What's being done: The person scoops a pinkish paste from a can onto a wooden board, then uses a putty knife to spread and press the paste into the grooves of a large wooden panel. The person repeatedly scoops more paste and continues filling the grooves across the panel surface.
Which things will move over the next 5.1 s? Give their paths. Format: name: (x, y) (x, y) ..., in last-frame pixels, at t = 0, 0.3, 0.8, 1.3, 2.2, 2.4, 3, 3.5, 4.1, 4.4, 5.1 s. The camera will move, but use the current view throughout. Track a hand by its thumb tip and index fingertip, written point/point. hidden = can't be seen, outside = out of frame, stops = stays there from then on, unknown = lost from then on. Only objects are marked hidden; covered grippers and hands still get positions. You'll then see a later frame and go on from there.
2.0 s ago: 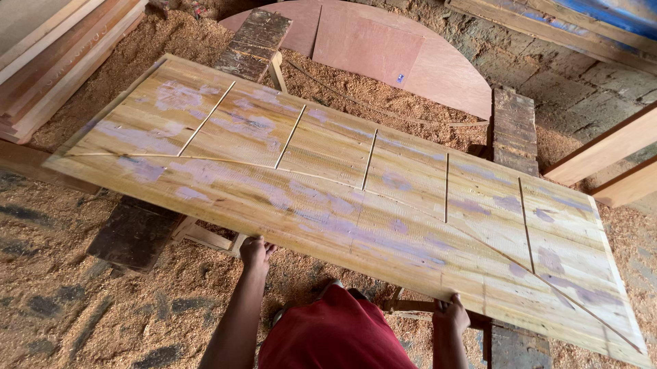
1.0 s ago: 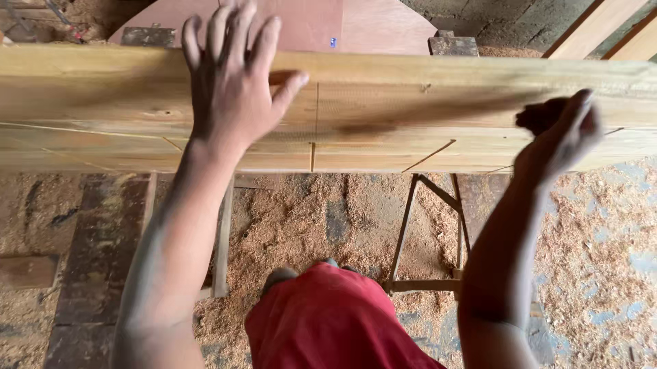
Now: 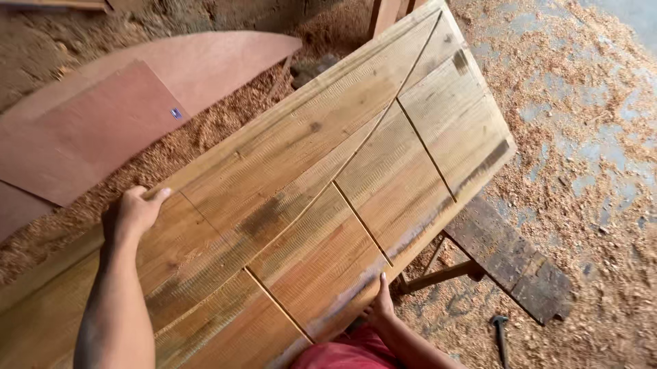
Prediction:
large grooved wooden door panel: (246, 251) (254, 255) (269, 285) (221, 311) outside outside stops
left hand: (166, 191)/(149, 204) (197, 189)/(182, 200) (221, 207)/(204, 212) (238, 346)/(216, 340) outside outside outside outside outside outside outside
right hand: (383, 276)/(364, 290) (390, 290)/(372, 309) (397, 288)/(379, 306) (363, 266)/(361, 279) (341, 277)/(338, 282) (324, 275)/(327, 268) outside outside outside outside outside

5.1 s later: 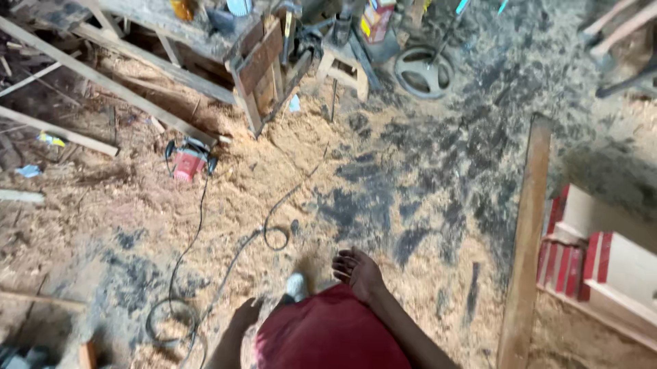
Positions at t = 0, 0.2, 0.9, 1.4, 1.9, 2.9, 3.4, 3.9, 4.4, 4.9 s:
can of pink filler paste: (239, 6) (239, 6) (239, 6) (239, 6) (295, 185) outside outside outside outside outside
flat wooden mixing stick: hidden (155, 190) (155, 190) (155, 190) (273, 182) outside outside outside outside outside
small white and red tube: hidden hidden (195, 148) hidden hidden hidden hidden hidden outside outside
flat metal putty scraper: hidden (164, 236) (164, 236) (164, 236) (213, 187) outside outside outside outside outside
flat metal putty scraper: hidden (164, 236) (164, 236) (164, 236) (213, 187) outside outside outside outside outside
left hand: (268, 291)/(258, 289) (260, 270)/(250, 270) (241, 267)/(226, 258) (243, 241)/(223, 239) (241, 184)/(222, 181) (462, 304)/(455, 295) outside outside outside outside
right hand: (357, 246)/(342, 252) (360, 245)/(347, 249) (262, 262)/(255, 228) (250, 209)/(220, 170) (294, 204)/(314, 159) outside outside outside outside outside

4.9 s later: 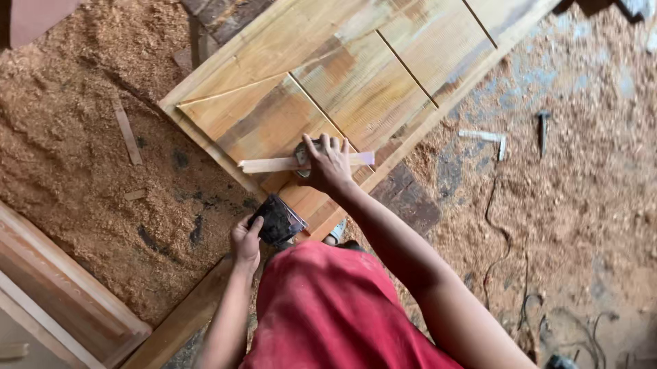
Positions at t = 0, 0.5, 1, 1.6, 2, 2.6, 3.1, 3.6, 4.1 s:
can of pink filler paste: (309, 162) (478, 154) stops
round metal can lid: (306, 159) (485, 153) stops
flat wooden mixing stick: (306, 163) (473, 156) stops
small white and red tube: (391, 166) (506, 145) stops
flat metal putty scraper: (276, 220) (302, 211) (355, 203) (443, 207) (512, 212) (558, 210) (641, 164) outside outside
flat metal putty scraper: (279, 220) (305, 212) (376, 205) (615, 265) (638, 269) (639, 218) outside (603, 124) (590, 130)
left hand: (261, 218)/(265, 216) (272, 209)/(277, 208) (307, 201)/(310, 195) (390, 180)/(400, 173) (435, 180)/(444, 178) (462, 193)/(472, 189) (483, 178)/(485, 176) (476, 241)/(472, 232) (469, 253)/(465, 245)
right hand: (297, 182)/(305, 132) (342, 191)/(337, 182) (357, 210)/(350, 205) (497, 222)/(500, 207) (519, 223)/(507, 211) (531, 203)/(534, 195) (563, 207)/(555, 198) (507, 145)/(502, 142) (503, 151)/(487, 149)

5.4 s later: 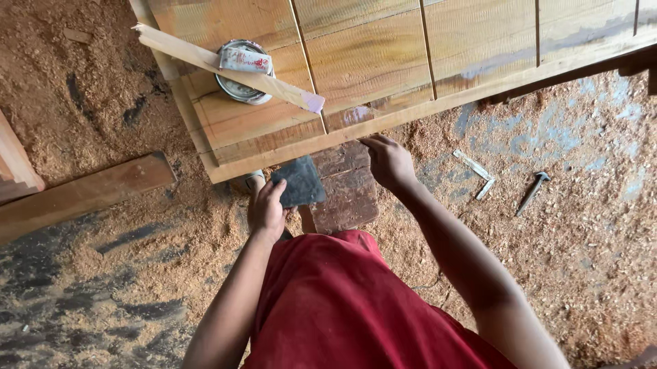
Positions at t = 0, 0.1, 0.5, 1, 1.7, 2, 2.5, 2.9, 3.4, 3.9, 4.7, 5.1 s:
flat wooden mixing stick: (231, 69) (231, 69) (231, 69) (231, 69) (231, 69) (231, 69) (231, 69) (231, 69) (231, 69) (231, 69) (231, 69) (242, 20)
small white and red tube: (245, 60) (245, 60) (245, 60) (245, 60) (245, 60) (245, 60) (245, 60) (245, 60) (245, 60) (245, 60) (230, 20) outside
flat metal putty scraper: (298, 182) (300, 179) (307, 163) (311, 153) (314, 161) (310, 171) (295, 177) (296, 174) (296, 170) (314, 167) (278, 85) (278, 85)
flat metal putty scraper: (370, 144) (368, 154) (365, 164) (360, 163) (349, 182) (352, 184) (370, 113) (363, 107) (360, 162) (341, 179) (305, 118) (294, 91)
left hand: (281, 181)/(287, 180) (284, 181)/(290, 178) (297, 173)/(300, 166) (302, 164)/(303, 157) (299, 166)/(300, 163) (299, 172)/(299, 173) (284, 179)/(287, 172) (283, 179)/(283, 176) (284, 176)/(287, 169) (306, 179)/(309, 167) (250, 61)/(242, 25) outside
right hand: (368, 146)/(360, 144) (369, 153)/(365, 151) (377, 161)/(370, 159) (370, 160)/(368, 156) (349, 185)/(342, 173) (357, 182)/(339, 182) (369, 120)/(354, 112) (366, 118)/(368, 114) (362, 158)/(352, 149) (346, 177)/(345, 171) (290, 115)/(290, 111) (330, 82)/(322, 76)

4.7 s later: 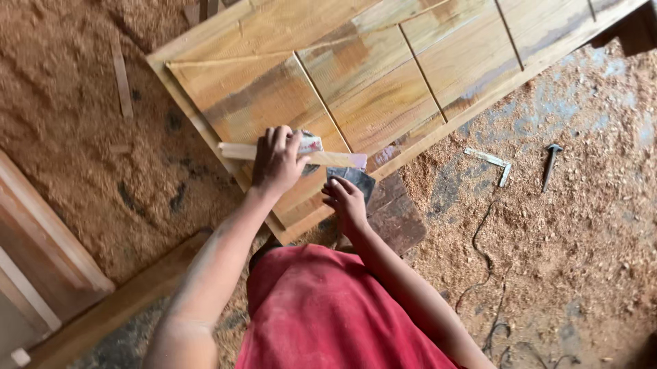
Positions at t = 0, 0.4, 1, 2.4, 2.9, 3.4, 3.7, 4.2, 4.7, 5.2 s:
can of pink filler paste: (302, 156) (302, 156) (302, 156) (302, 156) (294, 127) (308, 136) (328, 145) (330, 137) stops
round metal can lid: (287, 157) (287, 157) (287, 157) (245, 83) (261, 60) stops
flat wooden mixing stick: (296, 156) (310, 139) (385, 206) (390, 202) (412, 172) (412, 144) (407, 151) (412, 133) (410, 143) (433, 146)
small white and red tube: (307, 145) (242, 82) (230, 82) (275, 97) stops
flat metal putty scraper: (354, 184) (352, 169) stops
left hand: (307, 156)/(299, 135) (255, 101)/(241, 95) (259, 120)/(244, 84) (225, 77)/(220, 74) (305, 152)/(276, 95) (326, 157)/(308, 98) (349, 160)/(338, 103) (358, 155)/(346, 93) (352, 155)/(338, 97) (343, 159)/(325, 104)
right hand: (337, 182)/(334, 177) (364, 151)/(356, 147) (392, 183)/(395, 188) (385, 206)/(380, 200) (407, 189)/(401, 177) (375, 152)/(373, 148) (362, 151)/(367, 151) (366, 155)/(371, 146) (382, 162)/(384, 156) (399, 165)/(402, 161)

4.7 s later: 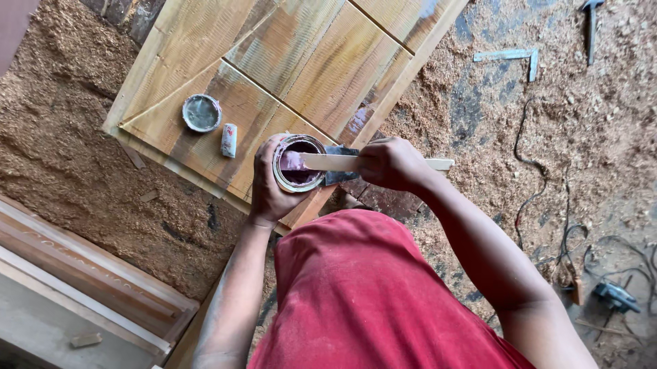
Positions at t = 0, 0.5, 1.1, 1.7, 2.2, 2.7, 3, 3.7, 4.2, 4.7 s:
can of pink filler paste: (299, 164) (302, 161) (284, 153) (286, 143) (291, 138) (298, 157) (299, 156) (315, 144) (327, 153) (319, 145)
flat wooden mixing stick: (368, 163) (388, 171) (347, 206) (352, 179) (382, 153) (387, 113) (395, 112) (390, 137) (386, 156) (405, 140)
left hand: (321, 181)/(277, 137) (318, 183)/(275, 139) (311, 173)/(277, 153) (316, 151)/(259, 131) (313, 148)/(259, 131) (317, 167)/(278, 147) (318, 167)/(281, 148) (324, 159)/(290, 128) (336, 174)/(314, 129) (327, 164)/(292, 125)
right hand: (361, 171)/(362, 163) (374, 177)/(377, 170) (328, 194)/(328, 201) (341, 177)/(340, 178) (381, 159)/(383, 154) (389, 115)/(384, 107) (390, 116)/(384, 104) (414, 135)/(406, 130) (367, 152)/(371, 160) (407, 139)/(405, 145)

